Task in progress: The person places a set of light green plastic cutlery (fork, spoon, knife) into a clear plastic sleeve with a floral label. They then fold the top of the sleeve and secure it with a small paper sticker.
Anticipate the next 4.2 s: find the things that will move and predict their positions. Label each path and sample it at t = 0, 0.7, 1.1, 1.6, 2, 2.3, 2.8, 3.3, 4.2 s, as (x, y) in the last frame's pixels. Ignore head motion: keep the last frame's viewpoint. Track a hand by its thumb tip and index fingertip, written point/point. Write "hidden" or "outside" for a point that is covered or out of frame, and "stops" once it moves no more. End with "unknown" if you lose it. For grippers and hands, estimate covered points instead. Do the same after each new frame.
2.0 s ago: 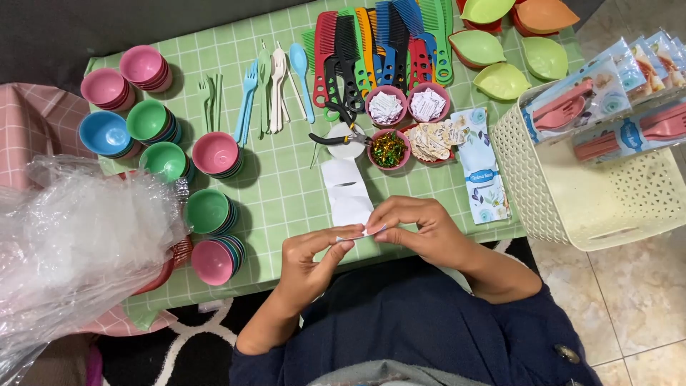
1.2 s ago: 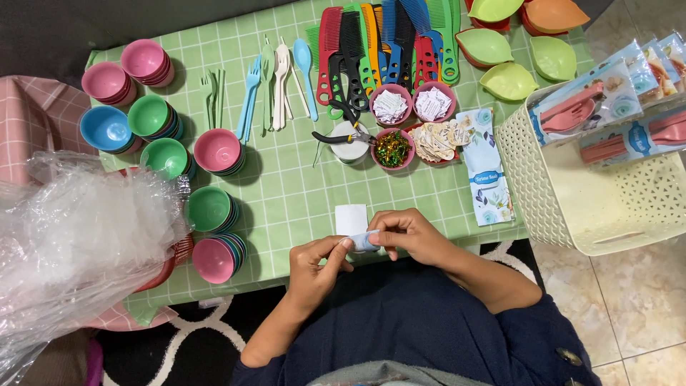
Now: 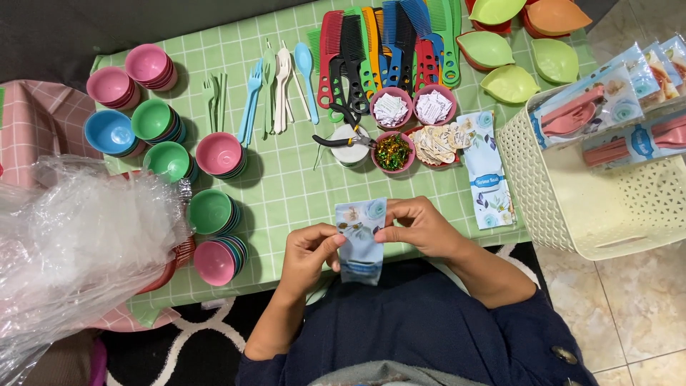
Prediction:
floral label card: (361, 239) (361, 237) (356, 195) (337, 164) (346, 179) (345, 180) (330, 156) (340, 176) (295, 145)
left hand: (343, 238)/(346, 238) (346, 219)/(344, 225) (340, 198)/(339, 200) (323, 179)/(325, 180) (338, 196)/(341, 196) (341, 196)/(342, 199) (334, 192)/(331, 195) (352, 212)/(343, 214) (320, 184)/(310, 196)
right hand: (372, 238)/(382, 239) (371, 232)/(371, 227) (368, 184)/(379, 191) (356, 188)/(365, 187) (363, 186)/(364, 190) (366, 186)/(361, 191) (348, 191)/(355, 192) (363, 201)/(361, 204) (348, 191)/(362, 196)

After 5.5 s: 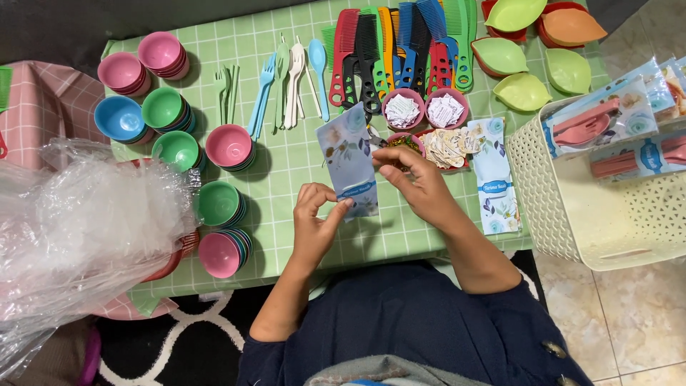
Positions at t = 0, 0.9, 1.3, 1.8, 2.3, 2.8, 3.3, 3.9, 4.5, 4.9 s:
floral label card: (349, 162) (369, 200) (359, 191) (370, 206) (375, 158) (338, 113) (325, 119) (353, 138) (364, 132) (366, 133)
left hand: (349, 200)/(339, 204) (359, 210)/(367, 212) (347, 185)/(342, 184) (357, 194)/(354, 196) (335, 197)/(337, 190) (325, 181)/(328, 181) (331, 187)/(334, 187) (339, 199)/(340, 198) (77, 357)/(51, 369) (85, 296)/(58, 298)
right hand: (379, 168)/(370, 156) (373, 214)/(378, 214) (368, 198)/(375, 198) (394, 161)/(396, 166) (424, 117)/(419, 127) (343, 197)/(349, 193) (358, 198)/(369, 202) (370, 159)/(370, 159) (379, 154)/(383, 160) (381, 155)/(384, 159)

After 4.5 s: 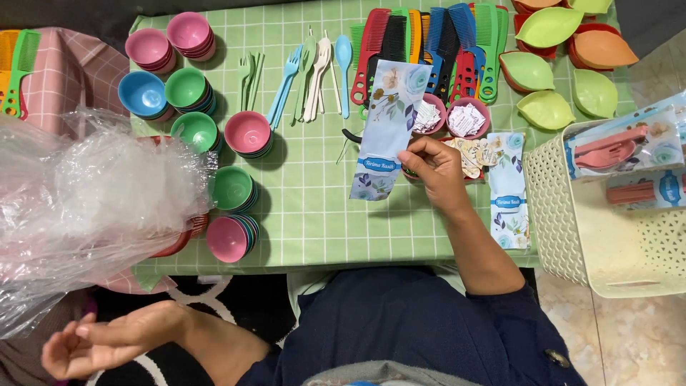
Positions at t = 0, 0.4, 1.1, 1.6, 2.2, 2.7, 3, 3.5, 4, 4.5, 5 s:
floral label card: (388, 131) (389, 131) (385, 134) (391, 130) (419, 135) (370, 176) (369, 186) (410, 130) (478, 20) (429, 21) (421, 26)
clear plastic sleeve: hidden (93, 260) (87, 292) (199, 274) (337, 178) (353, 168) (351, 184) (357, 181) (357, 182) (354, 184) (348, 184)
left hand: (85, 321)/(60, 330) (97, 262)/(71, 261) (46, 322)/(38, 332) (185, 281)/(201, 275) (326, 163)/(311, 152) (356, 189)/(343, 180) (313, 156)/(328, 118) (340, 161)/(345, 158) (353, 140)/(356, 144) (351, 143)/(358, 144) (347, 140)/(353, 142)
right hand: (401, 155)/(404, 161) (401, 155)/(405, 160) (397, 158)/(400, 161) (402, 153)/(405, 158) (431, 155)/(428, 154) (388, 176)/(382, 176) (388, 181)/(377, 183) (434, 139)/(429, 138) (509, 30)/(510, 43) (453, 35)/(459, 46) (441, 41)/(450, 50)

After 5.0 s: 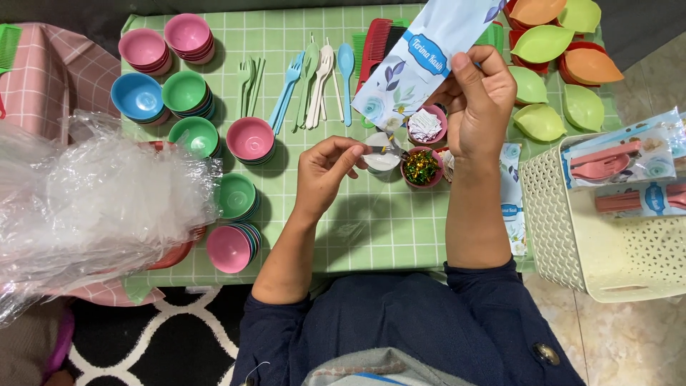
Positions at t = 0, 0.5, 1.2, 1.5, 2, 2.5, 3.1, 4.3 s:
floral label card: (437, 41) (439, 37) (426, 44) (423, 47) (418, 50) (404, 55) (380, 69) (351, 86)
clear plastic sleeve: (359, 193) (358, 192) (356, 193) (354, 196) (353, 196) (352, 196) (348, 202) (346, 202)
left hand: (359, 149)/(364, 151) (357, 149)/(365, 146) (356, 147)/(361, 151) (343, 139)/(353, 152) (338, 138)/(347, 140) (341, 140)/(347, 139) (340, 150)/(344, 154) (353, 146)/(343, 117)
right hand: (458, 56)/(464, 64) (464, 53)/(470, 60) (447, 60)/(456, 68) (443, 61)/(451, 67) (435, 62)/(445, 71) (418, 70)/(426, 78) (394, 78)/(403, 84) (363, 107)/(375, 113)

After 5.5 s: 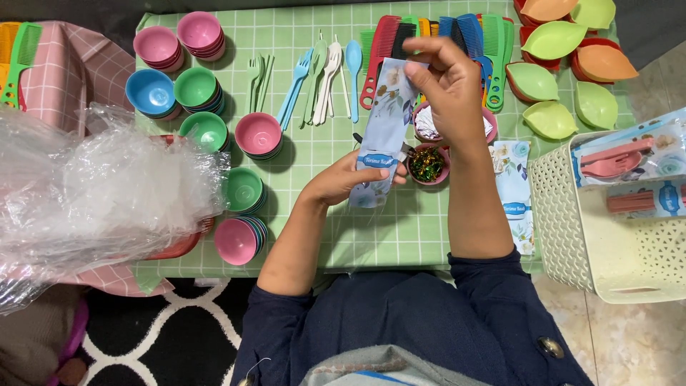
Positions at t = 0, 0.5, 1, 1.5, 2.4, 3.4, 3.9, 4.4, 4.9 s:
floral label card: (384, 133) (385, 140) (379, 156) (367, 190) (344, 178) (348, 180) (354, 185) (357, 189) (360, 194)
clear plastic sleeve: (370, 193) (373, 194) (368, 195) (364, 205) (345, 193) (348, 194) (354, 198) (356, 202) (359, 206)
stack of floral label cards: (514, 198) (514, 198) (514, 198) (514, 198) (514, 179) (519, 186) (519, 195) (518, 208) (509, 150)
left hand: (388, 174)/(401, 161) (381, 174)/(404, 155) (376, 170)/(386, 153) (381, 186)/(386, 165) (358, 170)/(360, 145) (360, 173)/(367, 147) (365, 180)/(374, 152) (365, 185)/(378, 157) (371, 192)/(385, 171)
right hand: (407, 66)/(413, 38) (405, 73)/(399, 68) (400, 94)/(394, 93) (385, 139)/(380, 120) (500, 174)/(496, 167) (515, 208)/(535, 194) (518, 205)/(536, 198) (497, 185)/(519, 172) (389, 133)/(377, 124)

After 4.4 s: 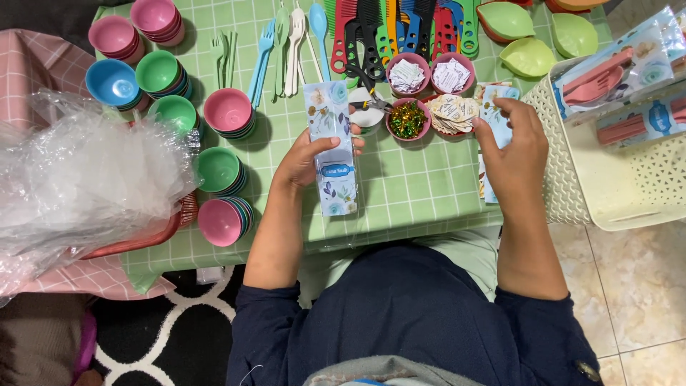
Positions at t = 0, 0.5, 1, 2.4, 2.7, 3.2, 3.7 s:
floral label card: (332, 148) (338, 153) (329, 160) (306, 147) stops
clear plastic sleeve: (333, 162) (338, 166) (328, 173) (309, 157) stops
stack of floral label cards: (496, 137) (475, 68) stops
light green plastic cutlery: (224, 60) (224, 60) (224, 60) (224, 60) (224, 60) (241, 57) (269, 53)
left hand: (340, 142)/(351, 112) (347, 148)/(361, 127) (337, 129)/(345, 120) (306, 128)/(317, 120) stops
right hand: (475, 121)/(496, 104) (354, 80)/(341, 74) (338, 94)/(329, 93) (291, 9)/(291, 24) (242, 41)/(227, 40) (247, 58)/(236, 65) (280, 56)/(260, 66)

